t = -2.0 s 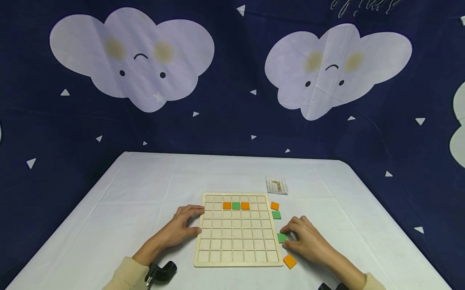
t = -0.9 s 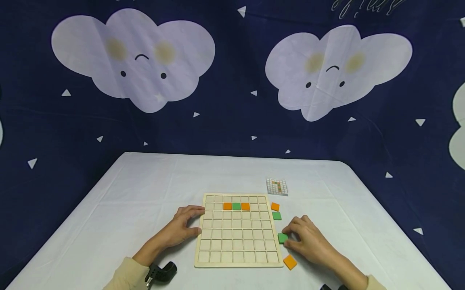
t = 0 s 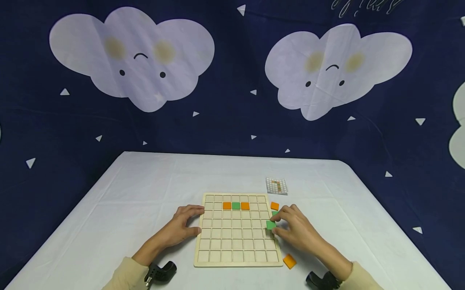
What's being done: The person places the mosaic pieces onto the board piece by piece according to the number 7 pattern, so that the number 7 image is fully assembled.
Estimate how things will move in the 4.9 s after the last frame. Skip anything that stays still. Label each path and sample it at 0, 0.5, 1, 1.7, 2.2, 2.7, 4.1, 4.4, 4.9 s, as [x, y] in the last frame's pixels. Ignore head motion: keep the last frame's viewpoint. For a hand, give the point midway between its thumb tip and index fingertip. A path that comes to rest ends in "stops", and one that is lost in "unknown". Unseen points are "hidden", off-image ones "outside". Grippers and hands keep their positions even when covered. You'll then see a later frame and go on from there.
green square mosaic tile: [270, 226] [261, 217] [252, 213] [246, 210] [246, 212] stops
right hand: [272, 227] [263, 219] [254, 214] [248, 212] [248, 213] [247, 214] [258, 205] [264, 203] [276, 202]

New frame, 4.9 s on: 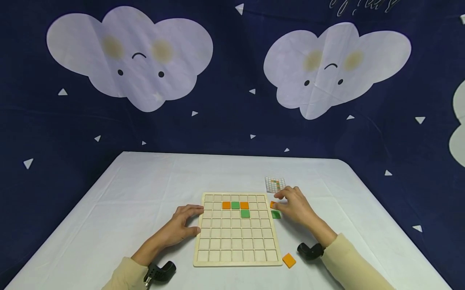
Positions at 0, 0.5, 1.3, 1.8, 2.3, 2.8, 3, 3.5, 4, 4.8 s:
orange square mosaic tile: [273, 205] [274, 205] [275, 204] [274, 204] [275, 204] [275, 202] [276, 202] [274, 201] [268, 205] [253, 217]
right hand: [275, 202] [277, 203] [276, 203] [277, 203] [277, 204] [278, 204] [278, 203] [277, 202] [271, 207] [256, 218]

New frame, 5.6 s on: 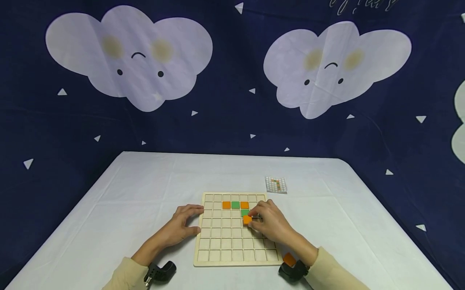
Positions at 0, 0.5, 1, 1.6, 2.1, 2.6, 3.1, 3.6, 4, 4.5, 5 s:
right hand: [250, 221] [248, 222] [248, 223] [249, 221] [257, 214] [266, 211] [274, 211] [277, 213] stops

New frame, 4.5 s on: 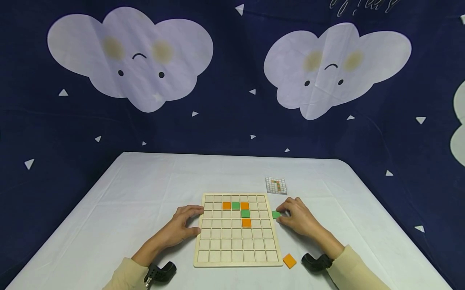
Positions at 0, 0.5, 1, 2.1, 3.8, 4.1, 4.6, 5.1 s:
green square mosaic tile: [276, 215] [277, 215] [277, 213] [264, 221] [248, 232] stops
right hand: [278, 216] [278, 216] [279, 213] [266, 222] [249, 234] [249, 234] [248, 234] [255, 230]

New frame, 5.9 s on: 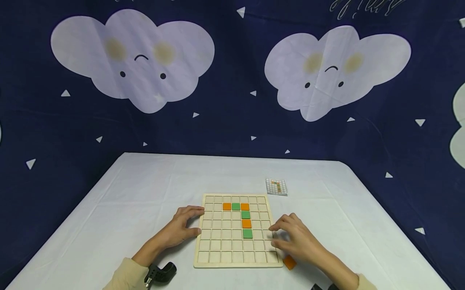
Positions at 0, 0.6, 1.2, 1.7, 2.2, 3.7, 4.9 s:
orange square mosaic tile: [289, 263] [289, 263] [289, 263] [290, 263] [290, 263] [277, 245] [252, 237]
right hand: [272, 238] [282, 250] [286, 260] [288, 263] [289, 264] [280, 247] [254, 239]

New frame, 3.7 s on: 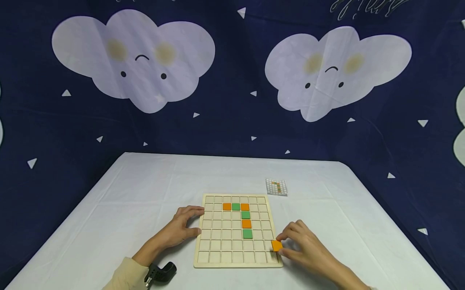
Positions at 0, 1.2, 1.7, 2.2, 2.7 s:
orange square mosaic tile: [277, 245] [252, 237] [249, 243] [249, 244] hidden
right hand: [280, 247] [254, 239] [250, 245] [251, 246] unknown

